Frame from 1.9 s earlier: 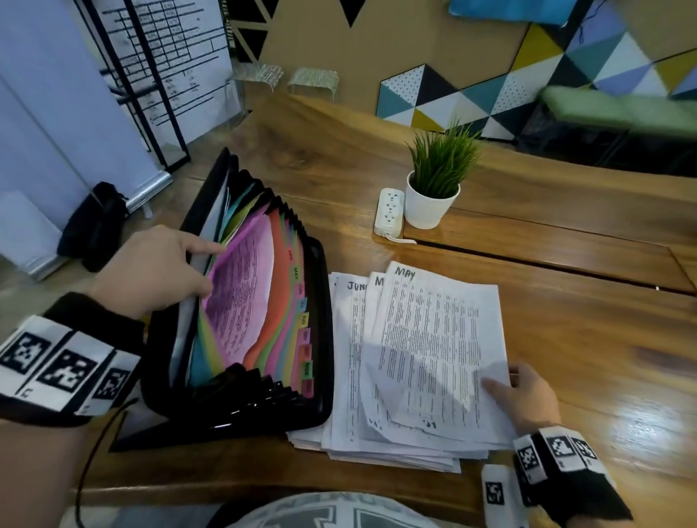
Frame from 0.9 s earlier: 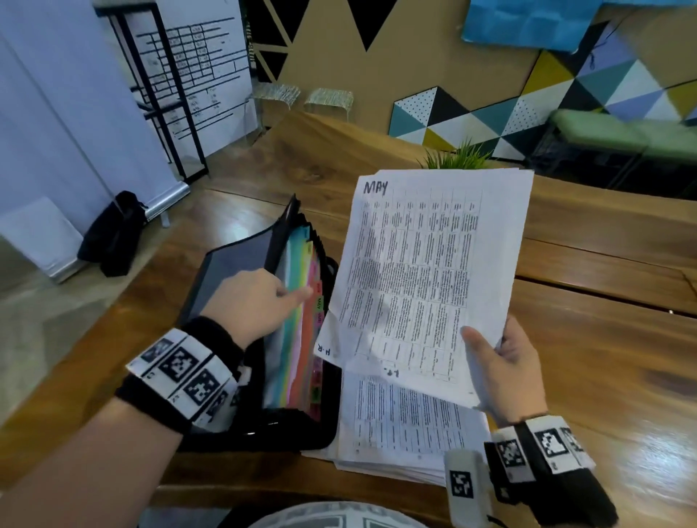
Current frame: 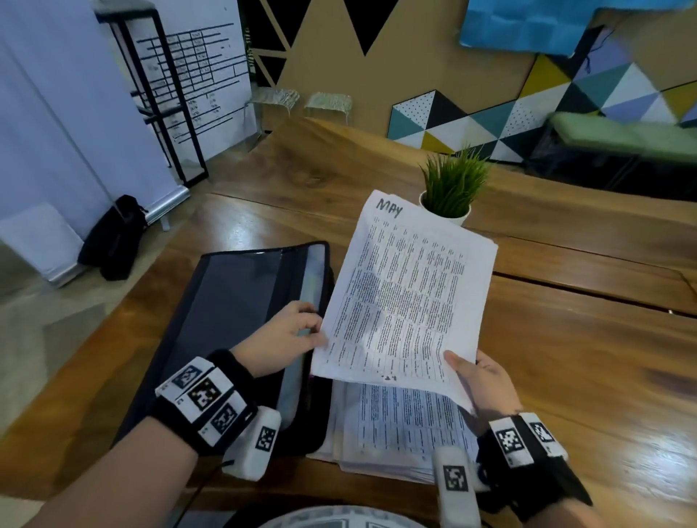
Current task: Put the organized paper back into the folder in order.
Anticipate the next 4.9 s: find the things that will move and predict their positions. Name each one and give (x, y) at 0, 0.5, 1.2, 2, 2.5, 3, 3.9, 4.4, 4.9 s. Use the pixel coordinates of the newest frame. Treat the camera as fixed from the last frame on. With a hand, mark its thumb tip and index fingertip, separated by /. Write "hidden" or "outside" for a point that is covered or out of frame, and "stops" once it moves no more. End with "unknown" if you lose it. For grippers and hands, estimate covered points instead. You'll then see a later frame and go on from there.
black accordion folder with colored dividers: (240, 343) (240, 343) (240, 343) (276, 321) (257, 315) (245, 312) (242, 319) stops
printed sheets marked MAY: (408, 296) (409, 303) (423, 316) (434, 317) (438, 304) (432, 343) (426, 321) (424, 320) (407, 333)
left hand: (323, 337)/(319, 346) (332, 349)/(344, 337) (348, 357)/(317, 311) (259, 297)/(285, 256) (204, 292)/(243, 239) (191, 282)/(234, 239) (190, 287)/(233, 240) (200, 287)/(239, 236) (201, 288)/(238, 239)
right hand: (446, 355)/(442, 343) (441, 361)/(437, 354) (452, 353)/(451, 343) (477, 352)/(471, 339) (493, 323)/(485, 321) (502, 363)/(476, 349) (485, 339)/(468, 325) (488, 333)/(464, 328) (474, 349)/(453, 337)

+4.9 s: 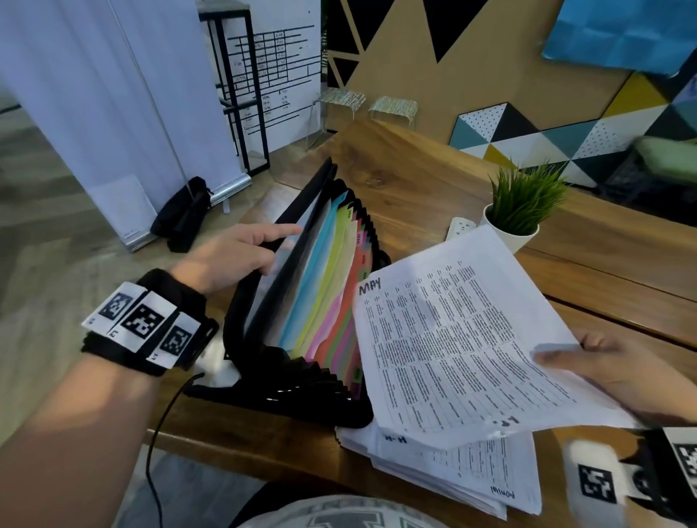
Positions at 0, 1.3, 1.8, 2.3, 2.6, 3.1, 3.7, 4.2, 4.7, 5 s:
black accordion folder with colored dividers: (305, 303) (335, 317) (320, 272) (346, 253) (329, 256) (336, 259) (329, 259) (335, 260) (326, 265) (325, 266)
printed sheets marked MAY: (466, 343) (375, 315) hidden hidden hidden hidden hidden hidden hidden hidden
left hand: (275, 267)/(313, 226) (291, 275)/(332, 233) (224, 243)/(261, 200) (261, 237)/(275, 190) (266, 230)/(285, 223) (311, 239)/(327, 244) (303, 240)/(328, 243) (303, 242)/(338, 210) (295, 254)/(337, 219) (289, 260)/(334, 229)
right hand: (543, 370)/(513, 356) (379, 336)/(371, 328) (462, 324)/(446, 314) (435, 265)/(413, 232) (430, 250)/(404, 222) (427, 248)/(399, 219) (424, 250)/(396, 222) (436, 253)/(412, 225) (411, 255)/(387, 227) (422, 255)/(400, 225)

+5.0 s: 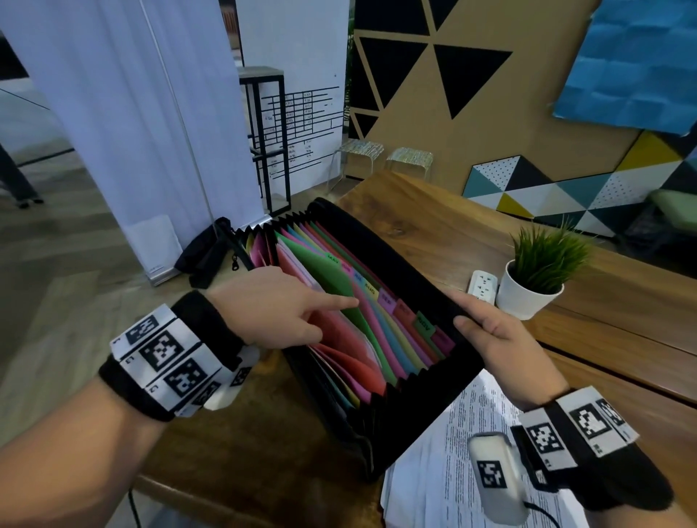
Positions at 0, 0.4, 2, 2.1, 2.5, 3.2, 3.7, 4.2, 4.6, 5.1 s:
black accordion folder with colored dividers: (357, 329) (373, 331) (392, 329) (391, 329) (373, 319) (326, 332) (334, 299) (334, 302) (345, 308) (347, 313)
printed sheets marked JUNE: (463, 466) (463, 466) hidden hidden (466, 114) (364, 248) (375, 300) (360, 326) (342, 340) hidden
left hand: (322, 321)/(366, 291) (351, 318)/(352, 323) (361, 293)/(370, 317) (366, 300)/(373, 318) (327, 384)/(367, 315) (336, 326)/(346, 307) (298, 336)/(300, 321) (337, 303)/(350, 304) (289, 334)/(302, 341) (299, 340)/(309, 347)
right hand: (452, 320)/(431, 291) (469, 319)/(449, 293) unknown

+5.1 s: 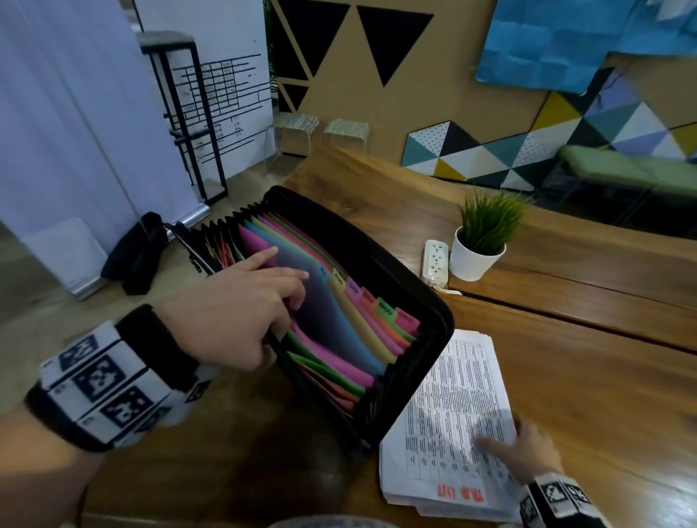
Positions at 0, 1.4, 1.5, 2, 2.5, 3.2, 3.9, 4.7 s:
black accordion folder with colored dividers: (321, 310) (326, 289) (325, 289) (327, 289) (331, 289) (332, 289) (339, 286) (324, 283)
July sheets with red TASK LIST label: (449, 425) (457, 435) (458, 433) (460, 437) (468, 432) (503, 411) (506, 426) (527, 412)
left hand: (278, 349)/(286, 351) (302, 307)/(309, 302) (300, 308)/(308, 304) (306, 304)/(312, 301) (307, 304)/(312, 303) (297, 307)/(306, 307) (306, 306)/(309, 307) (282, 320)/(282, 325)
right hand: (465, 445)/(509, 430) (501, 448)/(506, 437) (500, 447)/(507, 437) (505, 438)/(504, 424) (517, 438)/(513, 430) (549, 446)/(553, 440) (542, 449)/(550, 458) (576, 460)/(578, 455)

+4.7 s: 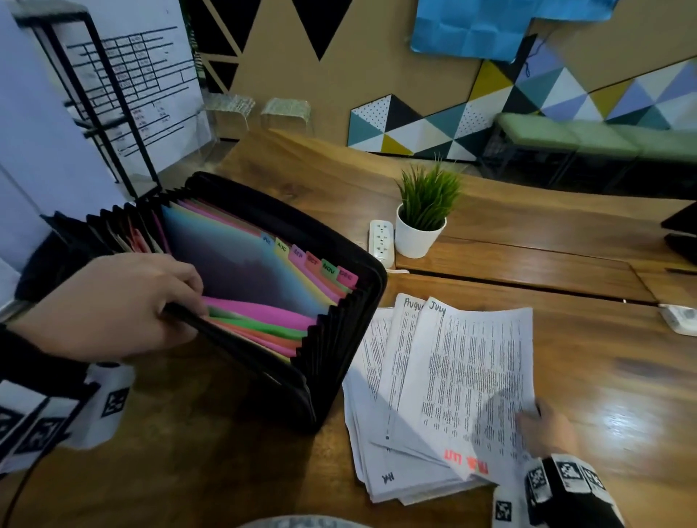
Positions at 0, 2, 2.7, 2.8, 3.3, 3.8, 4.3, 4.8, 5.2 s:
black accordion folder with colored dividers: (240, 288) hidden (223, 309) (221, 308) (214, 311) (197, 334) (209, 326) hidden hidden
printed sheets marked JUNE: hidden hidden (226, 309) (223, 306) (209, 323) hidden hidden hidden hidden
July sheets with red TASK LIST label: (468, 390) (418, 381) stops

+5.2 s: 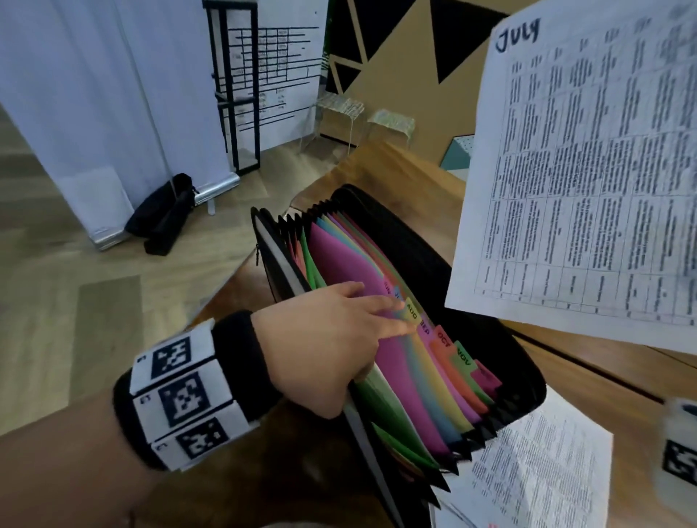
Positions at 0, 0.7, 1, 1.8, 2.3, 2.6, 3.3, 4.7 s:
black accordion folder with colored dividers: hidden hidden hidden hidden hidden hidden (366, 361) (393, 336)
printed sheet marked JULY in black: hidden hidden hidden hidden hidden hidden (453, 266) (404, 349)

